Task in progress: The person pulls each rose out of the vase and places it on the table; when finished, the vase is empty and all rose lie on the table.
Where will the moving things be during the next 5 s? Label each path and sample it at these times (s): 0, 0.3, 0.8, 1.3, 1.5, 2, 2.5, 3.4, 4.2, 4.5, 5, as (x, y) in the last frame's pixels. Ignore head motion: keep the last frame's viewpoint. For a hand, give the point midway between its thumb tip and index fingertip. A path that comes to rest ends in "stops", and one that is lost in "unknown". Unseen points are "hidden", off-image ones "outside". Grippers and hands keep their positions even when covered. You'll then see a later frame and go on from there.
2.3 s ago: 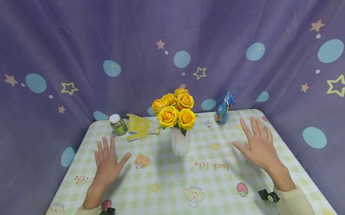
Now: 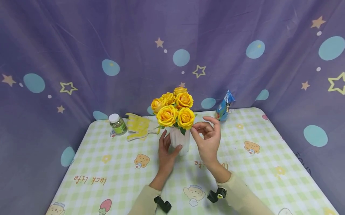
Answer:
yellow rose: (185, 118) (185, 118) (185, 118) (185, 117) (185, 117) (184, 116) (187, 114) (199, 104) (208, 96) (217, 91) (240, 80)
right hand: (194, 123) (191, 122) (187, 123) (185, 121) (185, 119) (185, 118) (187, 116) (194, 109) (201, 101) (208, 97) (226, 90)

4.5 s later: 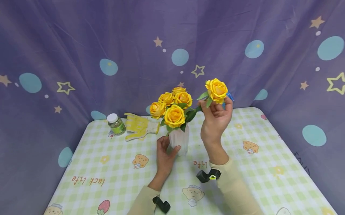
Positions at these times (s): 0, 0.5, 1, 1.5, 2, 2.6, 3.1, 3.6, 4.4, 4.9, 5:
yellow rose: (217, 91) (240, 80) (270, 75) (278, 72) (244, 82) (217, 96) (205, 109) (200, 120) (193, 131) stops
right hand: (207, 97) (225, 90) (246, 90) (255, 91) (233, 101) (213, 114) (205, 124) (200, 133) (196, 142) (197, 137) (196, 137)

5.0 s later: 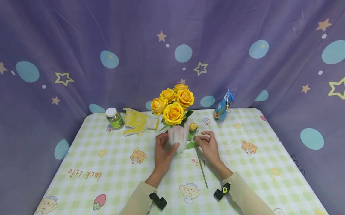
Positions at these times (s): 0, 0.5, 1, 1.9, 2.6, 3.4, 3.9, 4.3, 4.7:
right hand: (195, 136) (190, 140) (190, 139) (195, 136) (203, 128) (203, 127) (192, 126) (183, 125) (179, 121)

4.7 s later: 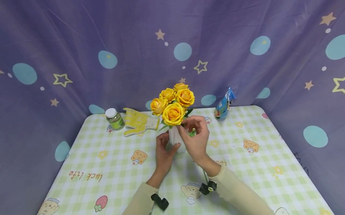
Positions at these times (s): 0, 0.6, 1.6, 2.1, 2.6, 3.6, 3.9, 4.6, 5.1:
yellow rose: (174, 114) (171, 114) (184, 111) (210, 99) (233, 91) (283, 76) (281, 67) (232, 76) (220, 93)
right hand: (179, 122) (177, 120) (185, 120) (199, 116) (211, 108) (245, 96) (251, 96) (229, 103) (220, 113)

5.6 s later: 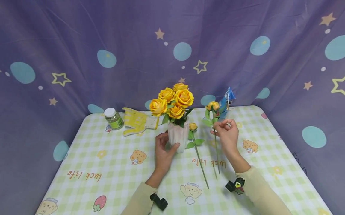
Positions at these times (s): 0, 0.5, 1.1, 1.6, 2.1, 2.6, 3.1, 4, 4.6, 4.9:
yellow rose: (213, 106) (207, 115) (203, 124) (203, 124) (203, 124) (203, 124) (203, 124) (203, 124) hidden hidden
right hand: (214, 124) (209, 132) (204, 137) (205, 138) (208, 134) (213, 128) (217, 124) (208, 127) (191, 129) (186, 127)

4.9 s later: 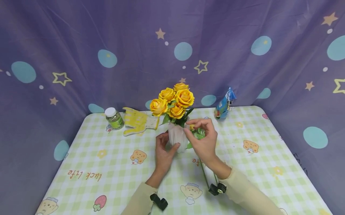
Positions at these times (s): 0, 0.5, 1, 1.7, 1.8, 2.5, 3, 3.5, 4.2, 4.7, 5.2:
yellow rose: (177, 111) (177, 111) (177, 111) (176, 113) (176, 113) (183, 108) (188, 105) (196, 102) (214, 98) (229, 93) (253, 88)
right hand: (186, 127) (184, 124) (181, 121) (179, 120) (179, 120) (184, 117) (188, 115) (195, 111) (207, 105) (219, 101) (236, 96)

